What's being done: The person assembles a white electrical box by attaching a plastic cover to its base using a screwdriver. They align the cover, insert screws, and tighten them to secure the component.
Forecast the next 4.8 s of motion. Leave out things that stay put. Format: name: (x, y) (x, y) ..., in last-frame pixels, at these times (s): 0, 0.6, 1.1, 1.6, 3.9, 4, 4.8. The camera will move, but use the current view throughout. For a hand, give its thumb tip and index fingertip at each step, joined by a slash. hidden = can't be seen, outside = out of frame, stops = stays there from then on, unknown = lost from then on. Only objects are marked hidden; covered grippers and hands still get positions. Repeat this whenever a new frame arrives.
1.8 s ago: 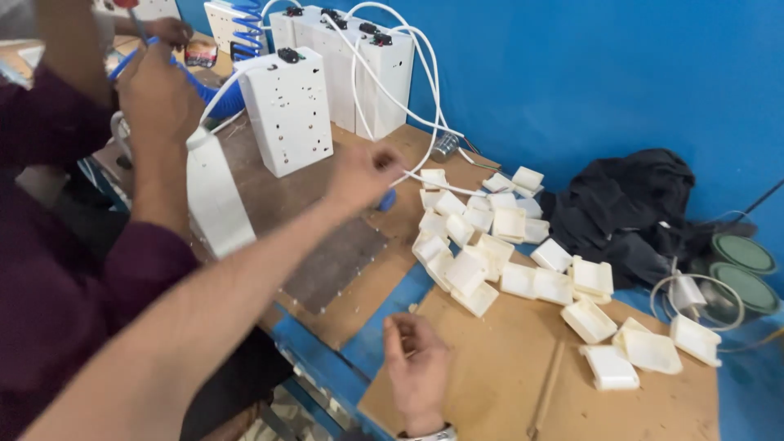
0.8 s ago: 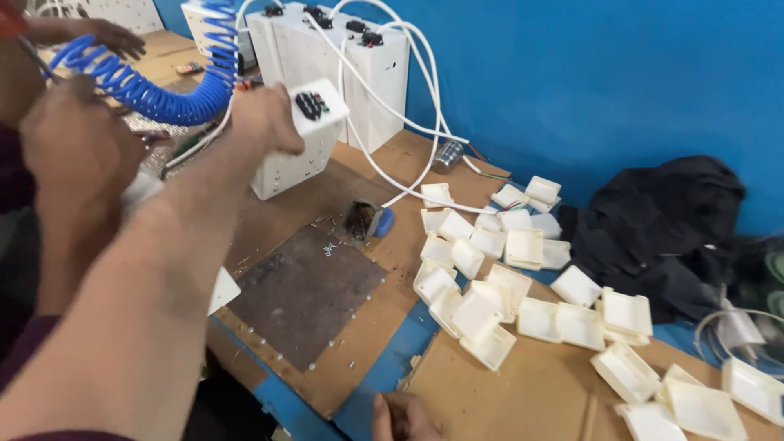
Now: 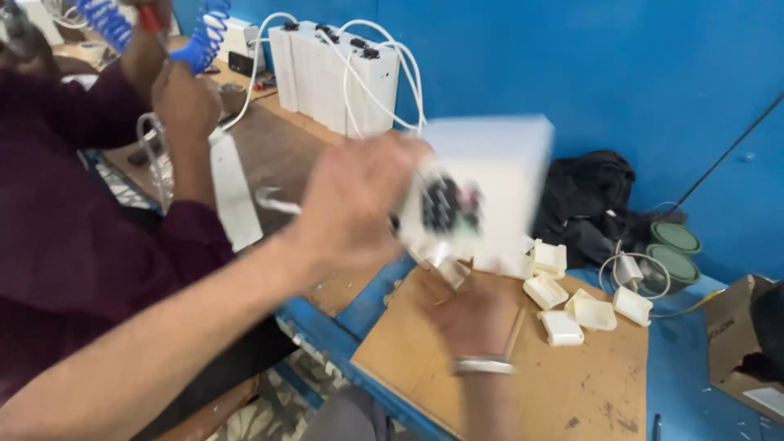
white electrical box with cable: (478, 196) (539, 401) (643, 436) (575, 390) (606, 373) (606, 373) (569, 360)
left hand: (424, 219)/(425, 154) (411, 391)/(427, 342) unknown
right hand: (489, 269)/(456, 256) outside/(625, 422) outside/(709, 402) (617, 356)/(621, 356) outside outside outside

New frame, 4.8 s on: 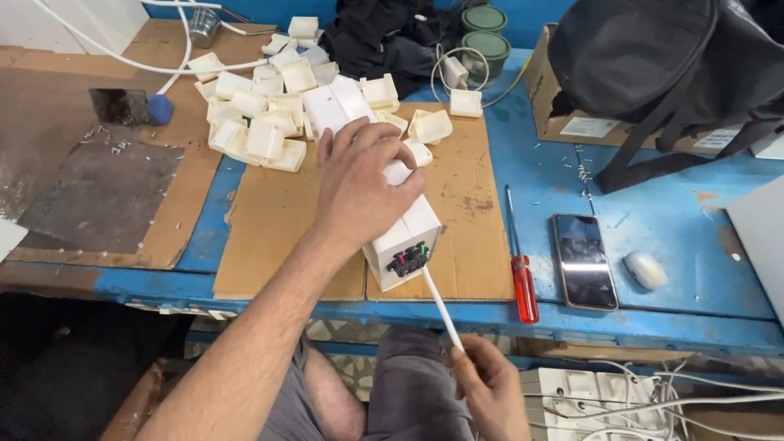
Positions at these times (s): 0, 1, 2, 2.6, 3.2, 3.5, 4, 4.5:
cream plastic cover: (432, 126) (432, 126) (432, 126) (453, 141) (443, 198) (448, 210) (448, 212) (443, 215)
left hand: (420, 178)/(407, 173) (421, 174)/(410, 171) (416, 166)/(409, 166) (410, 166)/(405, 165) (412, 165)/(404, 163) (409, 166)/(404, 163) (407, 167)/(404, 164) (401, 166)/(392, 161)
right hand: (457, 353)/(452, 345) (593, 390)/(609, 383) (451, 148)/(457, 126) (484, 155)/(484, 148) (454, 222)/(449, 219) (436, 239)/(436, 236) stops

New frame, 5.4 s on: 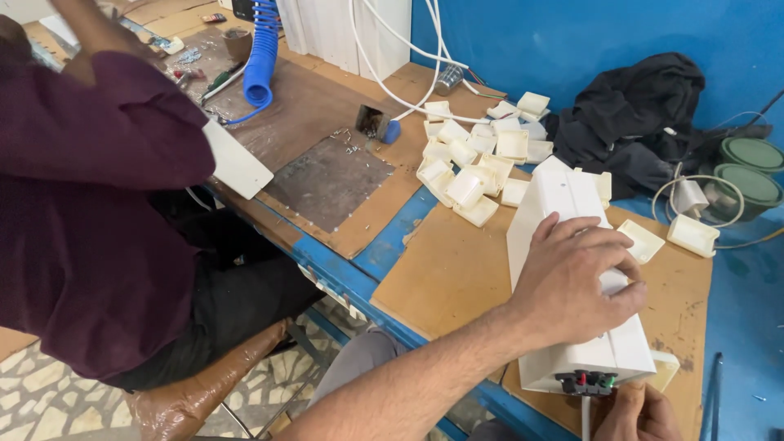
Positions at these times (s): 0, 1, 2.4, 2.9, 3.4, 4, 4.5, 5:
cream plastic cover: (663, 369) (671, 383) (670, 355) (668, 361) (669, 362) (665, 358) (667, 355) (654, 354)
right hand: (640, 384)/(628, 380) (645, 398)/(626, 397) (633, 389)/(644, 374) (641, 387)/(629, 378) (641, 384)/(637, 374) (637, 380)/(629, 372) stops

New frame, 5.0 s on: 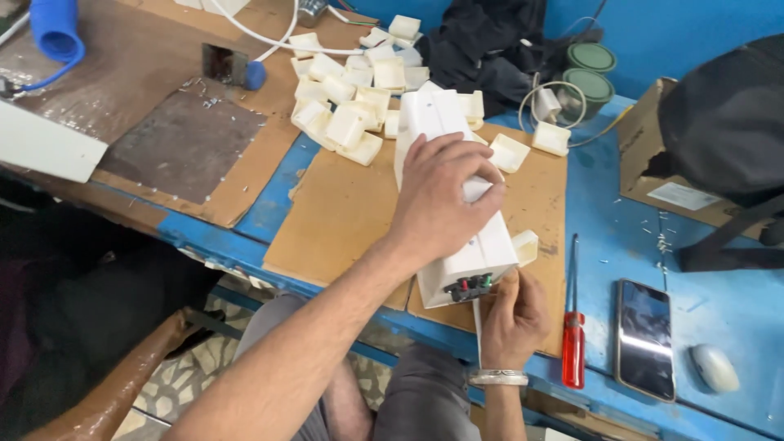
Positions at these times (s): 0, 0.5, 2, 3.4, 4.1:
left hand: (497, 190)/(491, 187) (497, 192)/(491, 188) (495, 199)/(490, 194) (198, 89)/(215, 93) outside/(47, 53)

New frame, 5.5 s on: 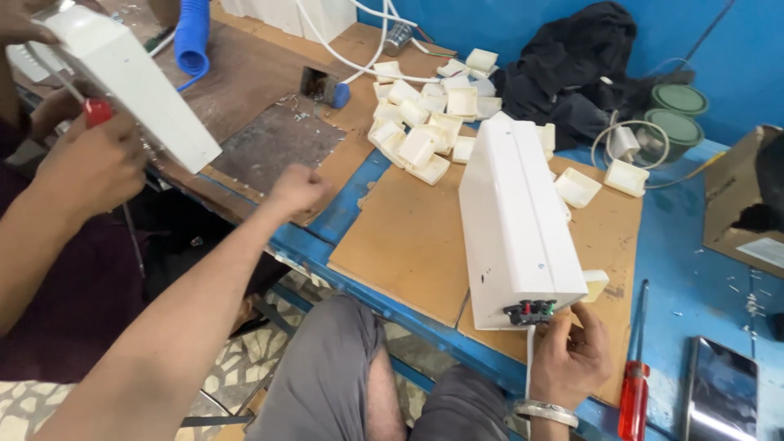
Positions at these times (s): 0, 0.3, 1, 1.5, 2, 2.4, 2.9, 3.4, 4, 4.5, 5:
cream plastic cover: (594, 284) (595, 281) (596, 282) (598, 286) (598, 306) (591, 309) (590, 303) (590, 295) (591, 291) (590, 296) (589, 289)
left hand: (326, 186)/(321, 188) (297, 155)/(299, 154) (362, 198)/(362, 192) (416, 168)/(417, 164) (627, 262)/(621, 248) (614, 275)/(605, 260) (611, 274)/(601, 262) (613, 271)/(606, 259) (613, 260)/(606, 251) stops
right hand: (564, 310)/(572, 299) (562, 310)/(571, 298) (564, 311)/(572, 299) (568, 315)/(576, 302) (577, 314)/(585, 311) (586, 319)/(593, 313) (577, 313)/(584, 311) (573, 314)/(582, 307) stops

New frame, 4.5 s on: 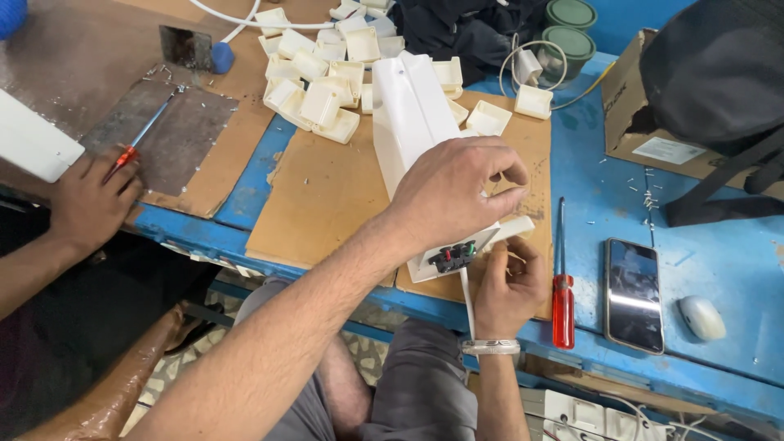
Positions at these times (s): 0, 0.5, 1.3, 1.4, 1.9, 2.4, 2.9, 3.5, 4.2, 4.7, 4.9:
cream plastic cover: (512, 229) (510, 222) (516, 225) (513, 227) (515, 220) (522, 225) (524, 225) (523, 225) (514, 240) (558, 327) (572, 335)
left hand: (520, 190)/(513, 184) (521, 190)/(512, 185) (516, 182)/(508, 180) (502, 176)/(496, 173) (355, 193)/(368, 189) (209, 162)/(232, 139) (186, 153)/(210, 134) (330, 169)/(335, 172) (336, 214)/(340, 213) (338, 214)/(338, 201) (334, 209)/(334, 202)
right hand: (500, 244)/(508, 239) (497, 244)/(504, 236) (498, 242)/(505, 238) (497, 243)/(505, 238) (495, 241)/(503, 234) (496, 246)/(504, 239) (496, 248)/(503, 240) (496, 250)/(503, 242) (505, 245)/(509, 241) (539, 332)/(553, 310) (548, 341)/(557, 326)

